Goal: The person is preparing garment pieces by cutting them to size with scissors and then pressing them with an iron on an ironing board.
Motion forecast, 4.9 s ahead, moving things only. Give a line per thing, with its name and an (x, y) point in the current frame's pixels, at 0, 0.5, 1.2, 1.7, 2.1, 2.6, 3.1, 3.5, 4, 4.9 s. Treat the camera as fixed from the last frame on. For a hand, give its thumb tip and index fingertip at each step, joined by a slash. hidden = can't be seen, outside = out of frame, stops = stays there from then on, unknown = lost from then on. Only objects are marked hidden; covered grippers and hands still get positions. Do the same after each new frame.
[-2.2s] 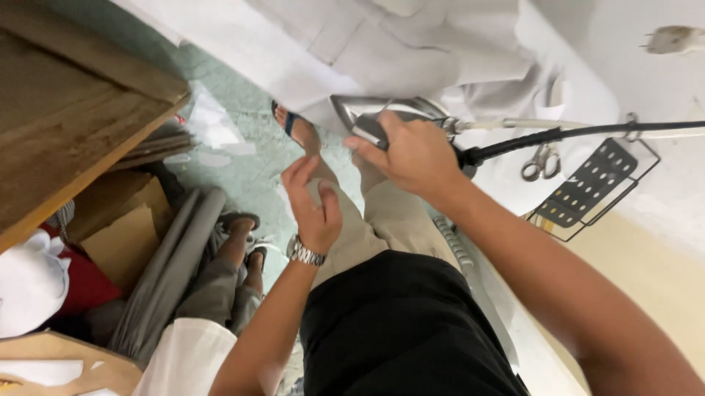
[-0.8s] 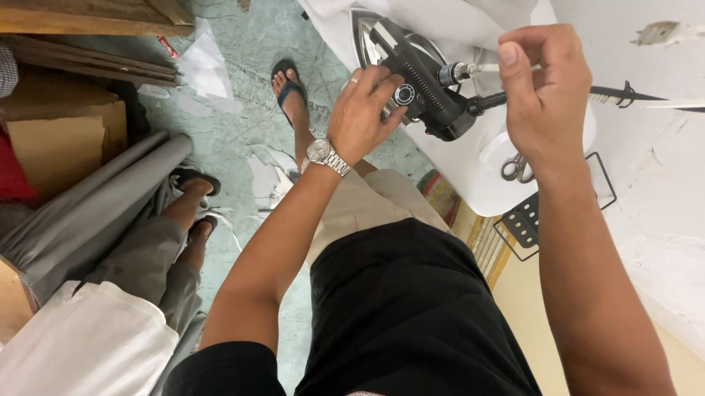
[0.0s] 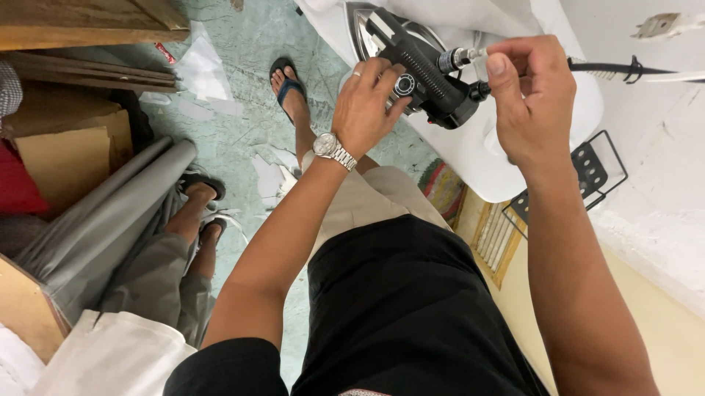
black and chrome steam iron: (412, 68) (397, 60) (417, 75) (448, 109) (442, 105) (420, 77) (416, 66) (417, 62) (413, 69) (413, 69)
large metal tailor's scissors: (533, 130) (533, 130) (533, 130) (533, 130) (533, 130) (533, 130) (533, 130) (533, 130) (533, 130) (589, 196)
white fabric scrap: (545, 82) (545, 82) (545, 82) (545, 82) (545, 82) (545, 82) (545, 82) (545, 82) (545, 82) (559, 102)
left hand: (408, 97)/(401, 69) (374, 115)/(360, 75) (340, 79)/(355, 41) (374, 79)/(379, 33) (364, 68)/(371, 23) (318, 156)/(328, 129) (297, 117)/(314, 92) (316, 95)/(328, 79) (356, 136)/(365, 124) (526, 165)/(551, 144)
right hand: (494, 54)/(492, 53) (372, 39)/(396, 30) (379, 64)/(416, 71) (430, 93)/(454, 110) (416, 94)/(448, 104) (369, 55)/(408, 72) (366, 41)/(401, 64) (358, 32)/(392, 55) (525, 146)/(534, 141) (574, 199)/(584, 200)

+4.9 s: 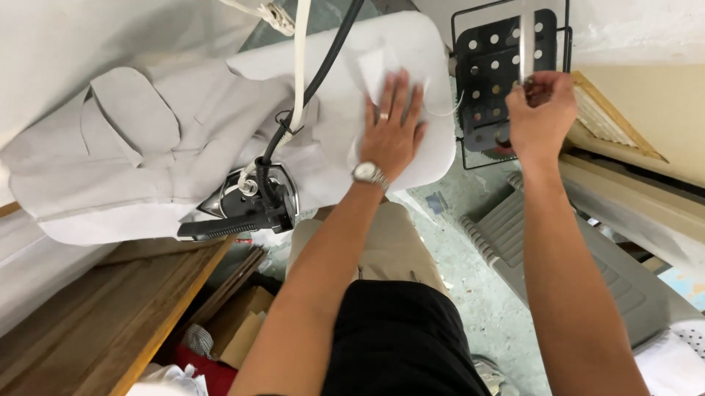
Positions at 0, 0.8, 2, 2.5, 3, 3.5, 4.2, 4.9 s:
black and chrome steam iron: (251, 204) (251, 204) (260, 190) (304, 176) (280, 184) (277, 185) (310, 165) (301, 172)
large metal tailor's scissors: (527, 72) (377, 76) stops
white fabric scrap: (374, 68) (330, 229) hidden hidden hidden hidden hidden hidden
left hand: (427, 124)/(422, 87) (349, 258)/(351, 246) (224, 259)/(212, 237) (262, 214)/(233, 192) (248, 219)/(216, 201) (253, 238)/(226, 219) (261, 208)/(231, 191) (287, 253)/(278, 244)
right hand: (515, 90)/(526, 81) (381, 167)/(375, 137) (214, 235)/(245, 211) (263, 219)/(297, 192) (232, 230)/(268, 202) (222, 234)/(263, 208) (264, 207)/(300, 181) (262, 223)/(292, 187)

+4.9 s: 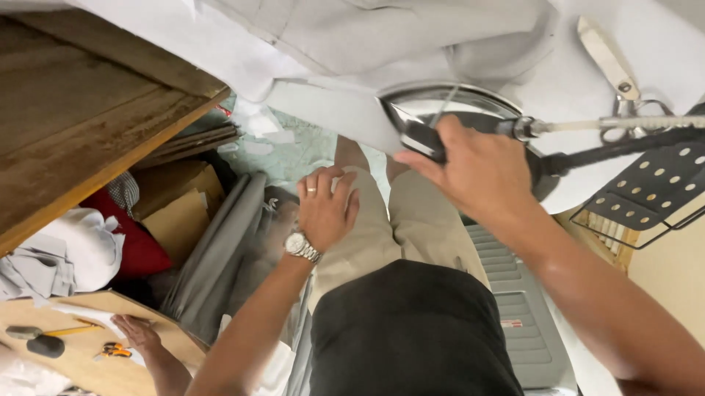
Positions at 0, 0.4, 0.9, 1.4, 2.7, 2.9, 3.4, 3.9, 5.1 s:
black and chrome steam iron: (460, 126) (402, 106) (358, 103) (495, 130) (378, 108) (373, 115) (466, 132) (480, 132) (502, 139)
left hand: (354, 189)/(350, 174) (300, 143)/(302, 127) (279, 160)/(291, 143) (359, 132)/(366, 91) (296, 159)/(287, 128) (297, 176)/(302, 151) (344, 130)/(346, 109) (332, 127)/(335, 101) (373, 135)/(391, 99)
right hand: (399, 161)/(449, 140) (328, 138)/(388, 121) (285, 133)/(338, 122) (433, 155)/(481, 149) (288, 140)/(344, 127) (289, 142)/(338, 124) (400, 153)/(448, 151) (408, 153)/(454, 153) (446, 150)/(486, 154)

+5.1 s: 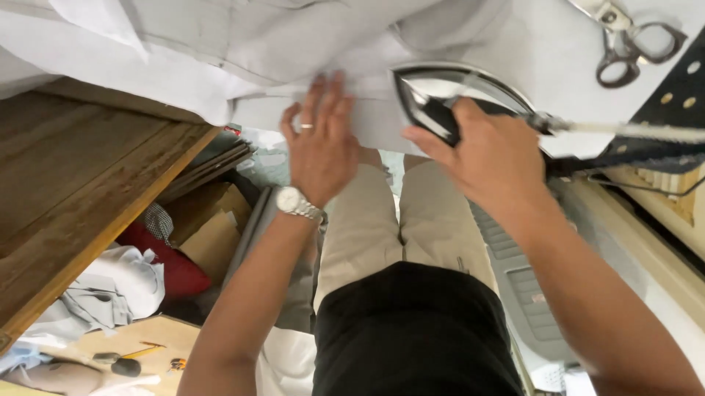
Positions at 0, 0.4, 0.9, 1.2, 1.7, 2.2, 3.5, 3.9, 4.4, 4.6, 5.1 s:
black and chrome steam iron: (468, 110) (428, 110) (371, 112) (333, 110) (326, 106) (326, 104) (428, 114) (441, 110) (452, 110) (455, 112) (473, 122)
left hand: (344, 134)/(350, 95) (303, 143)/(292, 110) (329, 220)/(323, 193) (320, 219)/(317, 191) (266, 158)/(282, 162) (266, 167)/(276, 163) (280, 134)/(277, 95) (279, 128)/(261, 93) (274, 128)/(253, 93) (279, 135)/(271, 97) (377, 139)/(388, 99)
right hand: (409, 135)/(459, 129) (365, 145)/(421, 129) (312, 163)/(370, 137) (267, 152)/(325, 132) (250, 140)/(312, 127) (250, 138)/(318, 126) (366, 141)/(418, 128) (377, 133)/(428, 127) (390, 126)/(440, 127) (397, 123)/(443, 128) (429, 121)/(466, 140)

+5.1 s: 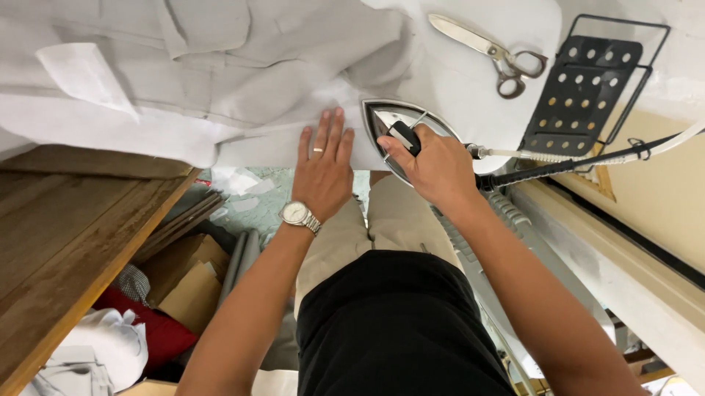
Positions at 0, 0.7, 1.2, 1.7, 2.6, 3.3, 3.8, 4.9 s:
black and chrome steam iron: (416, 137) (424, 145) (375, 140) (368, 135) (366, 139) (293, 146) (278, 149) (326, 139)
left hand: (343, 163)/(348, 130) (308, 171)/(302, 140) (275, 175)/(258, 144) (283, 173)/(277, 139) (277, 167)/(270, 133) (277, 212)/(263, 186) (268, 212)/(253, 189) (275, 182)/(261, 150)
right hand: (382, 141)/(415, 153) (391, 150)/(422, 156) (331, 170)/(376, 161) (323, 171)/(365, 152) (321, 168)/(367, 156) (247, 185)/(294, 160) (231, 186)/(280, 164) (283, 177)/(328, 155)

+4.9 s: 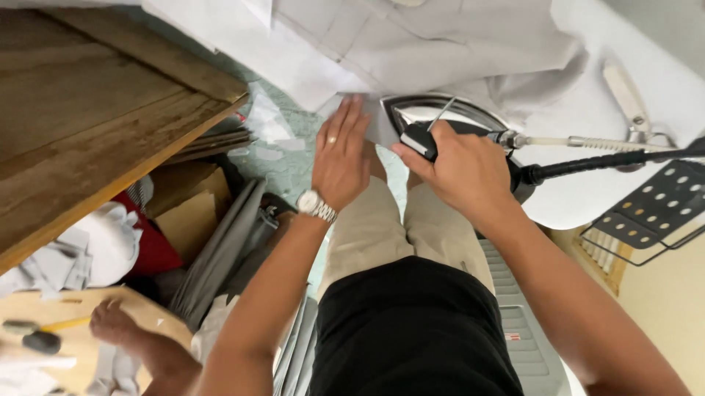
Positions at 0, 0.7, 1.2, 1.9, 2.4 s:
black and chrome steam iron: (454, 132) (487, 142) (513, 155) (525, 160) (543, 179)
left hand: (359, 150)/(368, 114) (390, 146)/(394, 105) (400, 145)/(397, 101) (417, 160)/(418, 118) (454, 163)/(467, 124)
right hand: (395, 152)/(440, 148) (431, 151)/(468, 156) (464, 158)/(493, 167) (481, 158)/(510, 171) (518, 168)/(528, 192)

